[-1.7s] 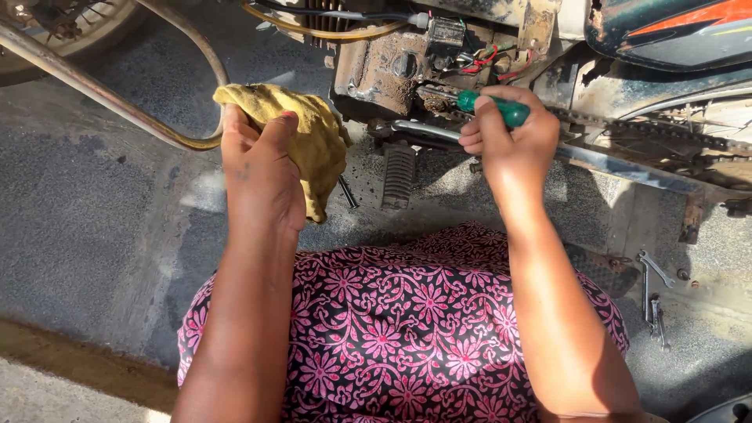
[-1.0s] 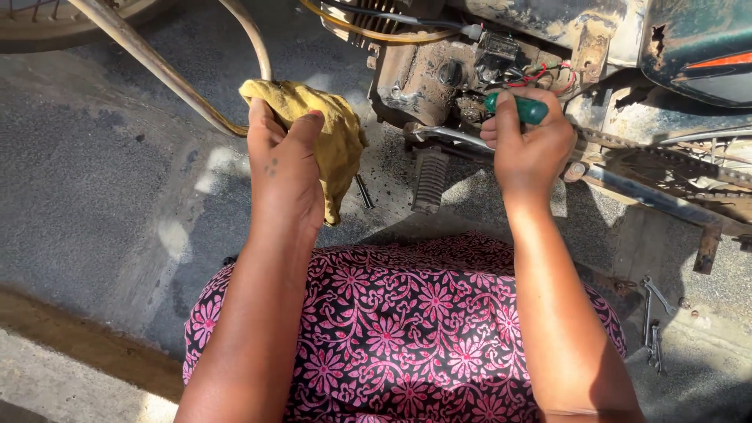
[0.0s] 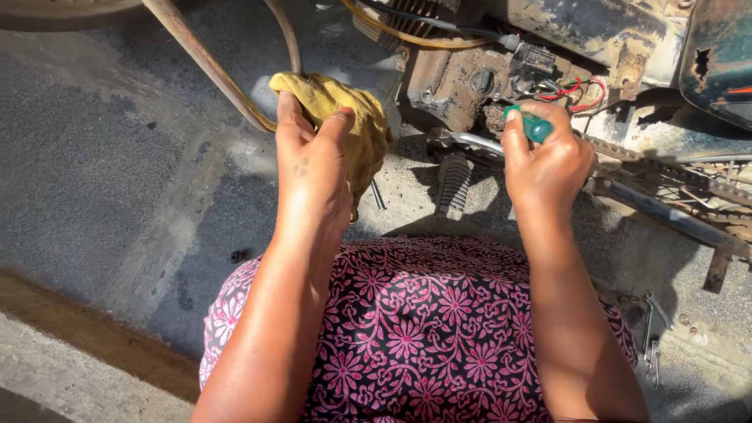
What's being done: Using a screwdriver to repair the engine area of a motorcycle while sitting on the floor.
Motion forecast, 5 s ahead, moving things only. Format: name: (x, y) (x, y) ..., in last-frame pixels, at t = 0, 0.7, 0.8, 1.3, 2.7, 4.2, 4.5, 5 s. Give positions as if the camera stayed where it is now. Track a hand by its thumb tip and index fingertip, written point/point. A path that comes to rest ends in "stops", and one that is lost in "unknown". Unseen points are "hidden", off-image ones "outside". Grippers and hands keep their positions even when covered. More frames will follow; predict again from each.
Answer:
yellow cloth: (353, 123) (350, 112) (349, 110) (336, 106) (344, 102) (358, 99) (363, 98) (359, 105)
left hand: (342, 106)/(308, 72) (351, 105)/(323, 73) (351, 108)/(314, 74) (352, 108)/(318, 70) (363, 105)/(309, 76) (381, 106)/(330, 76) (386, 105)/(336, 76) (379, 108)/(330, 76)
right hand: (516, 112)/(525, 111) (534, 103)/(538, 100) (534, 104)/(539, 99) (520, 102)/(531, 96) (528, 108)/(531, 99) (522, 123)/(526, 109) (523, 132)/(528, 120) (522, 126)/(528, 112)

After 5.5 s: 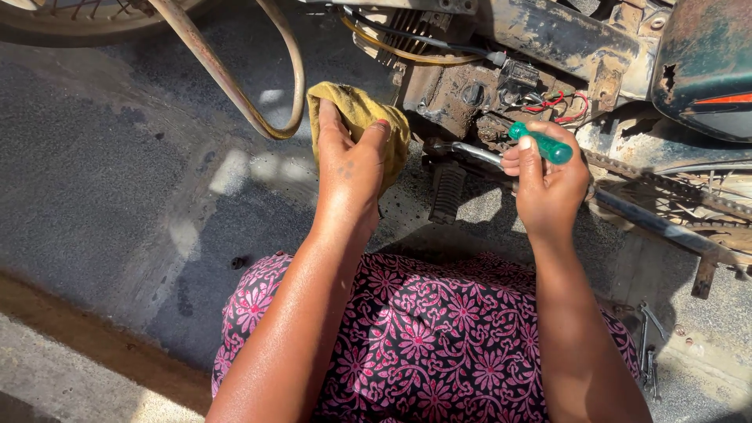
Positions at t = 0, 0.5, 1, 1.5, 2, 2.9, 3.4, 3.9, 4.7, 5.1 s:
yellow cloth: (364, 118) (364, 118) (374, 155) (428, 165) (395, 133) (336, 114) (376, 124) (415, 147) (386, 161) (389, 135)
green-handled screwdriver: (521, 133) (518, 125) (546, 134) (513, 159) (451, 192) (510, 175) (514, 171) (515, 170) (531, 165) (546, 161)
left hand: (379, 120)/(335, 88) (381, 116)/(336, 85) (380, 120)/(341, 87) (397, 133)/(405, 91) (387, 126)/(381, 99) (306, 86)/(308, 64) (342, 90)/(359, 75) (401, 111)/(419, 91) (356, 97)/(365, 95) (366, 103)/(376, 90)
right hand: (522, 141)/(529, 126) (521, 129)/(525, 116) (558, 130)/(553, 122) (542, 190)/(538, 163) (460, 233)/(454, 216) (531, 226)/(529, 193) (543, 224)/(543, 190) (547, 218)/(544, 183) (561, 212)/(559, 177) (588, 207)/(578, 177)

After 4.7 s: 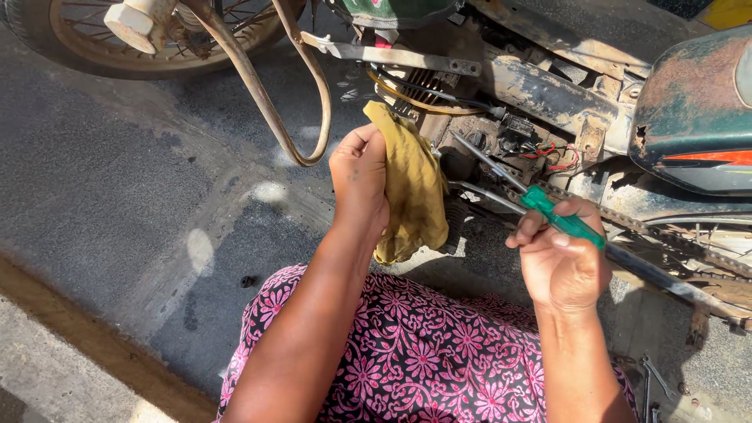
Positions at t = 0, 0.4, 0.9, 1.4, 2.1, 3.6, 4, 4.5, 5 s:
yellow cloth: (410, 186) (414, 165) (415, 172) (378, 158) (398, 165) (382, 138) stops
green-handled screwdriver: (533, 197) (546, 195) (544, 194) (540, 189) (498, 194) (513, 180) (519, 179) (519, 179) (519, 164)
left hand: (390, 132)/(397, 131) (397, 137)/(406, 128) (391, 130)/(402, 122) (361, 148)/(352, 153) (370, 119)/(381, 121) (347, 104)/(356, 101) (342, 104)/(350, 105) (340, 104)/(348, 99) (342, 106)/(350, 99)
right hand: (558, 239)/(558, 209) (582, 235)/(574, 211) (577, 236)/(573, 212) (570, 222)/(567, 201) (515, 224)/(512, 204) (516, 194)/(520, 179) (524, 192)/(526, 176) (519, 191)/(526, 175) (525, 163)/(524, 161)

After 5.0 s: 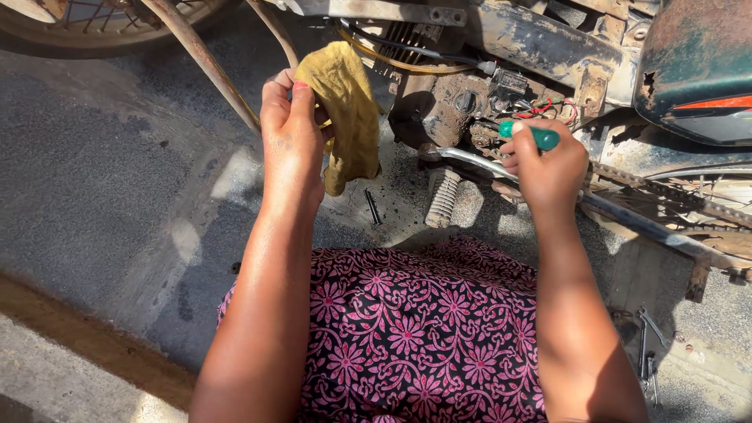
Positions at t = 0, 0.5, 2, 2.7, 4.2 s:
yellow cloth: (345, 112) (343, 114) (345, 118) (356, 117) (362, 106)
green-handled screwdriver: (509, 129) (509, 131) (503, 132) (467, 162) (492, 147)
left hand: (298, 81)/(308, 71) (301, 79)/(313, 74) (299, 89)/(310, 83) (307, 92)/(321, 84) (316, 83)/(331, 75)
right hand: (515, 127)/(515, 125) (523, 120)/(521, 129) (511, 118)/(510, 128) (455, 176)/(464, 158) (490, 152)/(498, 137)

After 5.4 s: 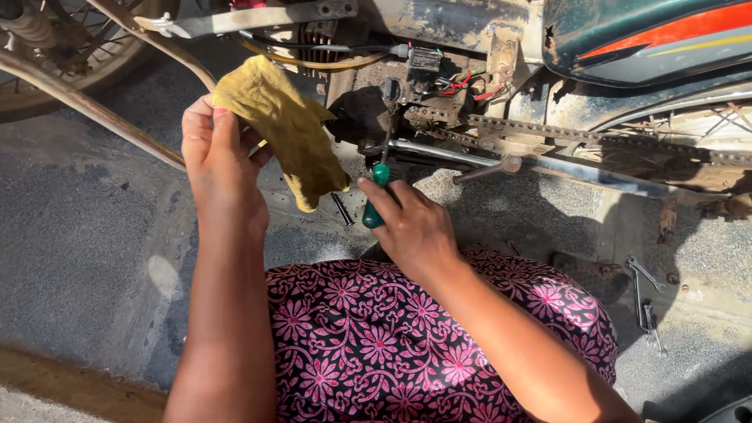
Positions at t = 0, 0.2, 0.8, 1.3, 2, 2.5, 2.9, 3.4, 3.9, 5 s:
yellow cloth: (284, 127) (285, 127) (279, 132) (293, 127) (290, 127) (293, 125) (290, 124) (301, 125) stops
green-handled screwdriver: (381, 173) (359, 189) (375, 190) (445, 168) (472, 147) stops
left hand: (219, 103)/(232, 97) (222, 102)/(232, 97) (222, 111)/(224, 99) (226, 109)/(241, 96) (230, 115)/(241, 108) (221, 117)/(234, 106) (227, 118)/(240, 116) (235, 111)/(247, 106) (232, 115)/(244, 107) (242, 118)/(248, 109)
right hand: (379, 231)/(367, 183) (363, 238)/(352, 190) (364, 242)/(361, 201) (432, 187)/(442, 168) (484, 160)/(480, 142) (479, 153)/(481, 141) (482, 146)/(480, 137) (475, 152)/(476, 142) (476, 159)/(476, 150) (476, 153)/(480, 140)

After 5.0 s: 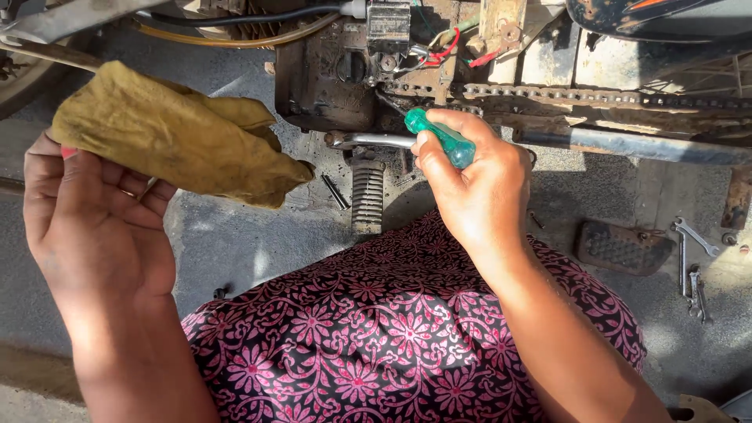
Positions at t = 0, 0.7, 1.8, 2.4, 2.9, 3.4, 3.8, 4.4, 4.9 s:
yellow cloth: (182, 135) (182, 135) (187, 132) (203, 134) (190, 129) (193, 128) (191, 131) (177, 129) (177, 133)
green-handled screwdriver: (418, 121) (414, 136) (396, 152) (394, 153) (388, 145) (387, 150) (407, 129) (410, 129) (381, 141)
left hand: (80, 149)/(87, 133) (68, 144)/(83, 130) (79, 142)/(98, 128) (92, 138)/(110, 126) (88, 133)/(103, 123) (89, 137)/(102, 120) (84, 140)/(100, 131) (79, 146)/(97, 137) (78, 143)/(93, 130)
right hand: (424, 136)/(431, 113) (413, 155)/(421, 134) (394, 184)/(404, 155) (391, 186)/(401, 157) (384, 177)/(388, 146) (383, 183)/(384, 155) (411, 155)/(418, 128) (411, 150)/(420, 127) (375, 167)/(378, 140)

